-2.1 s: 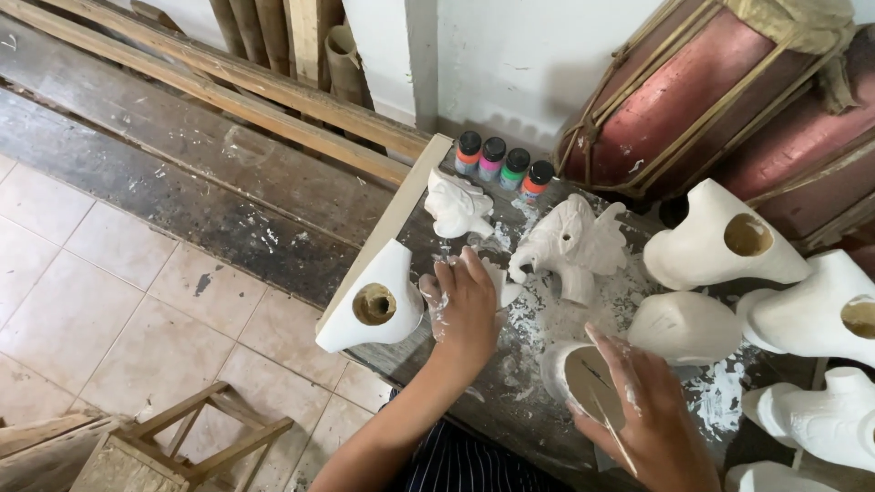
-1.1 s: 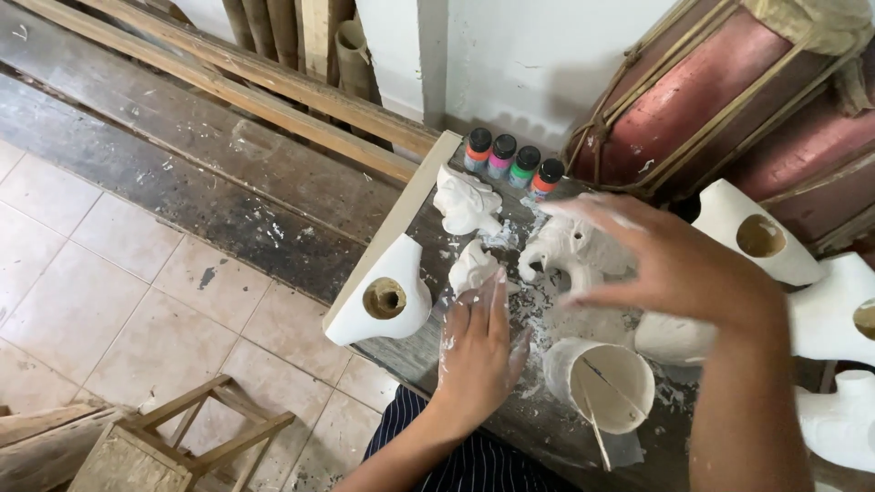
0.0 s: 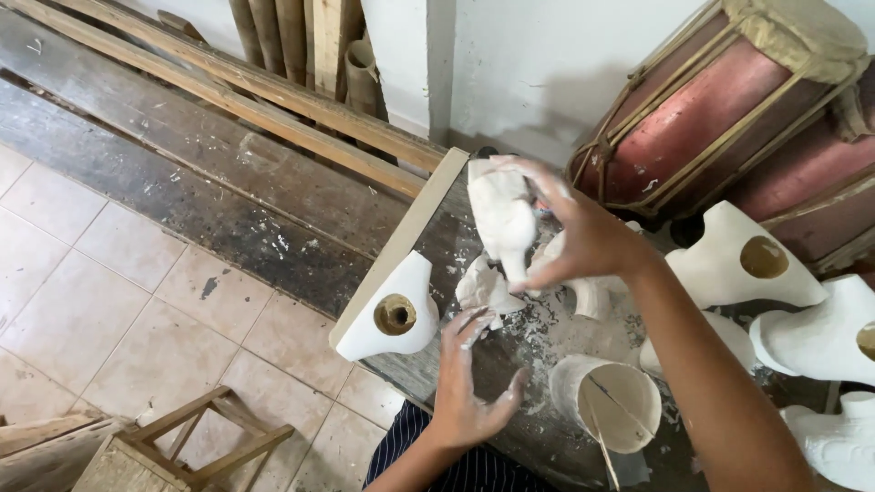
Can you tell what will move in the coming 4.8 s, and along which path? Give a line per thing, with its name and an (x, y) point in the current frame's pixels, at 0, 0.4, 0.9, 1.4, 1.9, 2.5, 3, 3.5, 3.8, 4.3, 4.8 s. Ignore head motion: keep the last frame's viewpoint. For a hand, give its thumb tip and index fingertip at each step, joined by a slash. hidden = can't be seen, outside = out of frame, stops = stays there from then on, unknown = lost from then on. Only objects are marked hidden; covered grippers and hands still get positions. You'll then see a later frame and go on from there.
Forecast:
white carved puppet head with curved crest: (502, 219) (646, 332) (653, 348) (652, 368) (661, 357) (690, 365) (639, 352) (615, 333) (583, 322) (566, 298) (565, 292)
thin paintbrush with blue-marked handle: (619, 405) (619, 405) (619, 405) (619, 405) (619, 405) (619, 405) (619, 405) (619, 405) (619, 405) (619, 405) (655, 394)
left hand: (528, 372)/(491, 316) (608, 441)/(531, 284) (655, 471)/(602, 266) (628, 464)/(582, 264) (617, 452)/(588, 257) (651, 486)/(664, 268) (601, 430)/(599, 252) (585, 417)/(587, 248) (570, 403)/(551, 250) (570, 370)/(537, 231) (578, 371)/(530, 232)
right hand: (518, 292)/(506, 162) (628, 372)/(623, 213) (613, 351)/(630, 249) (655, 422)/(702, 260) (634, 452)/(686, 278) (665, 452)/(724, 332) (629, 434)/(705, 323) (626, 431)/(692, 299) (654, 457)/(664, 405) (629, 421)/(642, 411) (654, 405)/(654, 389)

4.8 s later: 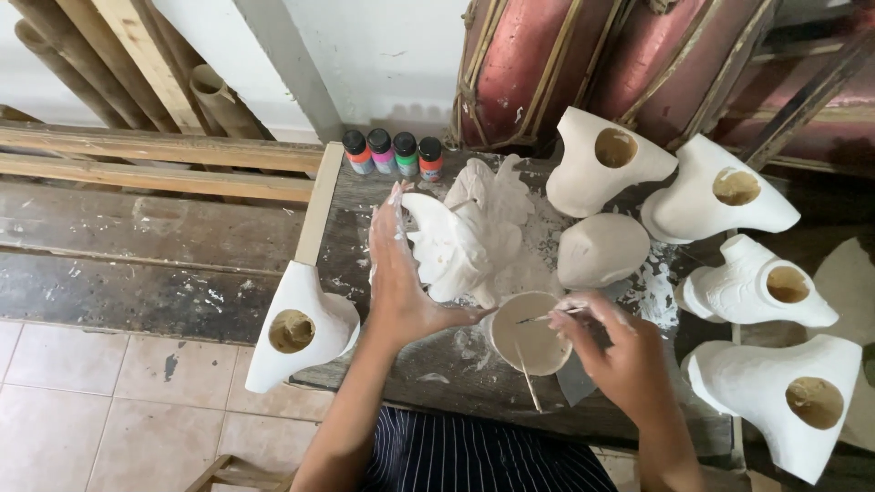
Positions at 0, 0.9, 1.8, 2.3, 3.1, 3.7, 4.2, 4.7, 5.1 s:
white carved puppet head with curved crest: (448, 249) (521, 268) (518, 272) (517, 279) (515, 281) (516, 279) (516, 279) (511, 281) (509, 283)
thin paintbrush with blue-marked handle: (558, 313) (625, 289) (619, 311) (632, 284) (612, 291) (604, 287) (598, 288) (609, 286) (633, 286)
left hand: (490, 317)/(392, 203) (542, 357)/(469, 210) (536, 366)/(462, 217) (531, 341)/(458, 220) (535, 365)/(455, 221) (528, 356)/(461, 220) (534, 362)/(460, 225) (531, 368)/(458, 225) (532, 370)/(455, 223)
right hand: (561, 323)/(560, 308) (709, 295)/(697, 297) (700, 314)/(688, 312) (731, 292)/(716, 295) (700, 296)/(693, 295) (694, 290)/(681, 290) (678, 292)/(670, 289) (702, 290)/(691, 290) (732, 288)/(714, 291)

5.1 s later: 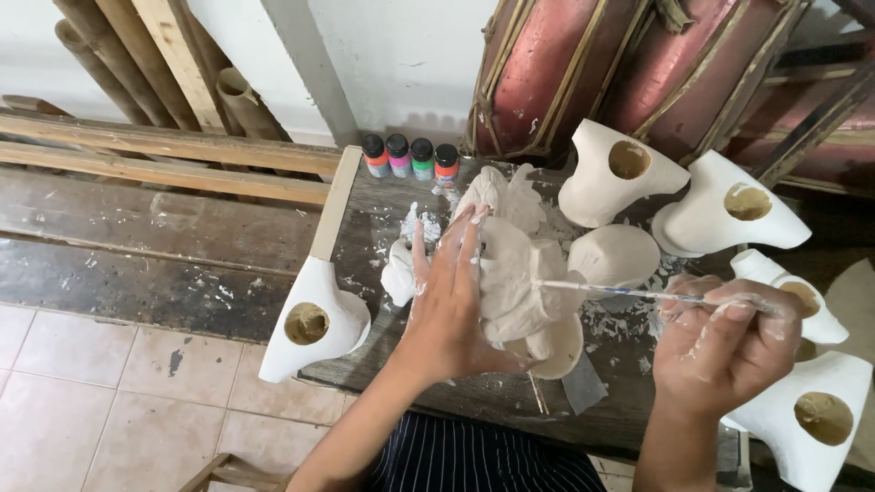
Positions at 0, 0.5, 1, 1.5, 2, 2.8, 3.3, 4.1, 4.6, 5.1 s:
white carved puppet head with curved crest: (520, 287) (516, 287) (513, 286) (512, 287) (510, 287) (509, 286) (474, 268) (508, 288) stops
thin paintbrush with blue-marked handle: (643, 294) (642, 301) (642, 307) (642, 302) (640, 300) (645, 309) (555, 332) (619, 295) (605, 297) (620, 291)
left hand: (539, 375)/(470, 226) (531, 380)/(468, 224) (528, 377)/(468, 224) (530, 381)/(466, 221) (531, 382)/(461, 223) (527, 377)/(457, 224) (519, 349)/(424, 219) (536, 368)/(460, 222) (533, 381)/(462, 227) (534, 382)/(459, 226)
right hand: (740, 299)/(722, 302) (747, 304)/(731, 307) (737, 307)/(721, 312) (744, 302)/(725, 304) (744, 297)/(724, 299) (754, 306)/(739, 311) (559, 343)/(550, 334) (712, 300)/(691, 299) (680, 300)/(666, 298) (707, 297)/(688, 294)

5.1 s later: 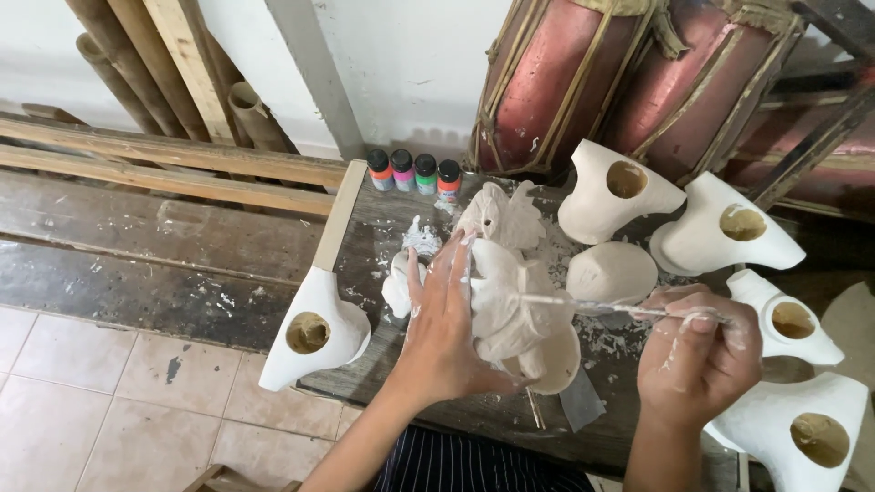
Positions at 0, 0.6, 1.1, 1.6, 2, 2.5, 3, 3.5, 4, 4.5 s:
white carved puppet head with curved crest: (513, 303) (510, 304) (509, 306) (507, 306) (490, 294) (451, 268) (442, 259) (467, 254) stops
thin paintbrush with blue-marked handle: (618, 307) (626, 310) (636, 311) (648, 325) (610, 336) (555, 343) (597, 340) (564, 340) (562, 338) (549, 351)
left hand: (532, 397)/(460, 241) (529, 398)/(461, 239) (526, 401)/(455, 250) (518, 399)/(447, 253) (495, 376)/(457, 237) (389, 325)/(462, 230) (380, 301)/(466, 231) (459, 299)/(475, 279) (460, 305)/(482, 278) (465, 308)/(481, 243)
right hand: (703, 315)/(685, 312) (716, 316)/(701, 318) (735, 318)/(713, 316) (755, 323)/(737, 327) (660, 335)/(645, 326) (558, 354)/(537, 342) (655, 349)/(643, 338) (654, 372)/(642, 354) (646, 373)/(632, 357) (629, 378)/(608, 361)

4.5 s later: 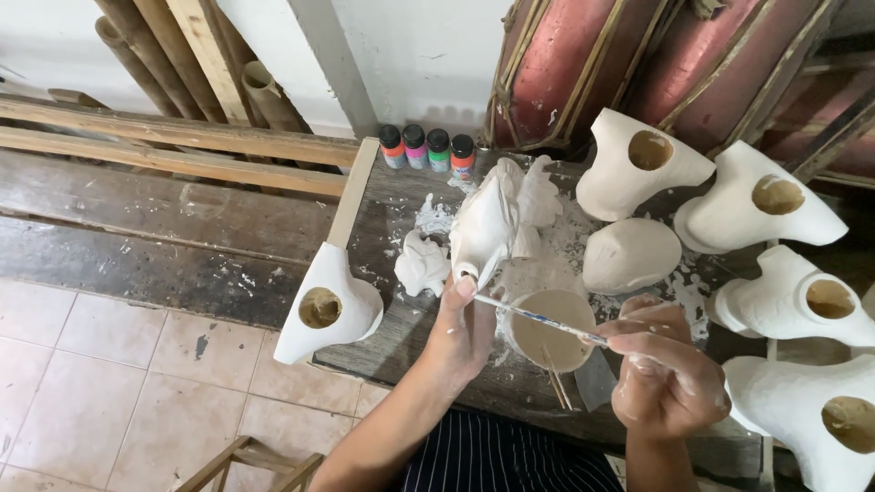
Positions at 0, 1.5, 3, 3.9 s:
white carved puppet head with curved crest: (483, 230) (486, 237) (344, 230) (367, 178)
thin paintbrush with blue-marked handle: (561, 327) (579, 316) (685, 303) (634, 298)
left hand: (473, 282)/(493, 218) (447, 293)/(504, 232) (407, 336)/(285, 140) (372, 244)/(361, 137)
right hand: (643, 354)/(622, 337) (681, 352)/(659, 337) (773, 336)/(754, 334) (712, 305)/(694, 296)

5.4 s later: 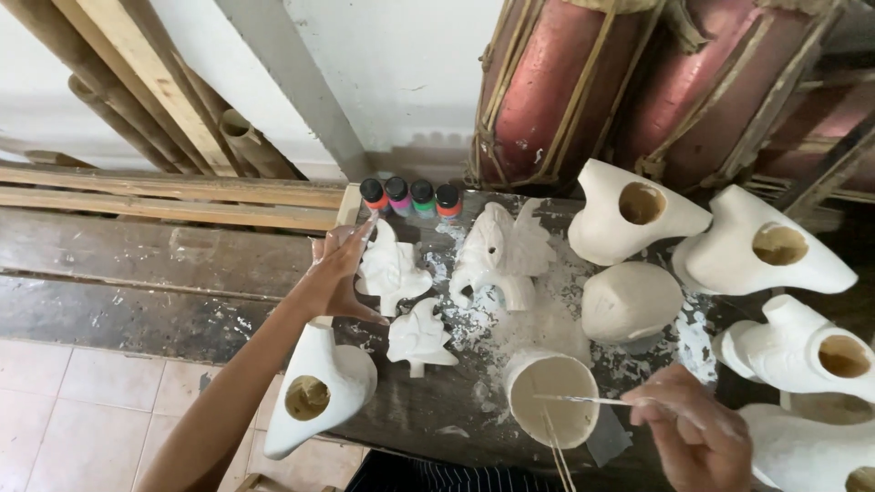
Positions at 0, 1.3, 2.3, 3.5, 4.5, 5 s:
white carved puppet head with curved crest: (391, 269) (389, 289) (389, 289) (389, 289) (389, 289) hidden
thin paintbrush with blue-marked handle: (599, 400) (571, 427) (571, 427) (571, 427) (571, 427) (396, 317)
cup of white paint: (551, 398) (551, 398) (551, 398) (551, 398) (535, 412) (392, 319)
white puppet torso with neck hole: (630, 216) (630, 216) (602, 211) (615, 235) stops
left hand: (388, 322)/(374, 221) (342, 299)/(339, 238) (313, 479)/(303, 410) outside/(518, 366) (563, 473)/(509, 358) (458, 329)/(350, 306)
right hand: (649, 416)/(630, 396) (618, 263)/(656, 221) (586, 249)/(621, 220) (656, 265)/(688, 249) (587, 469)/(587, 402) (546, 400)/(548, 351)

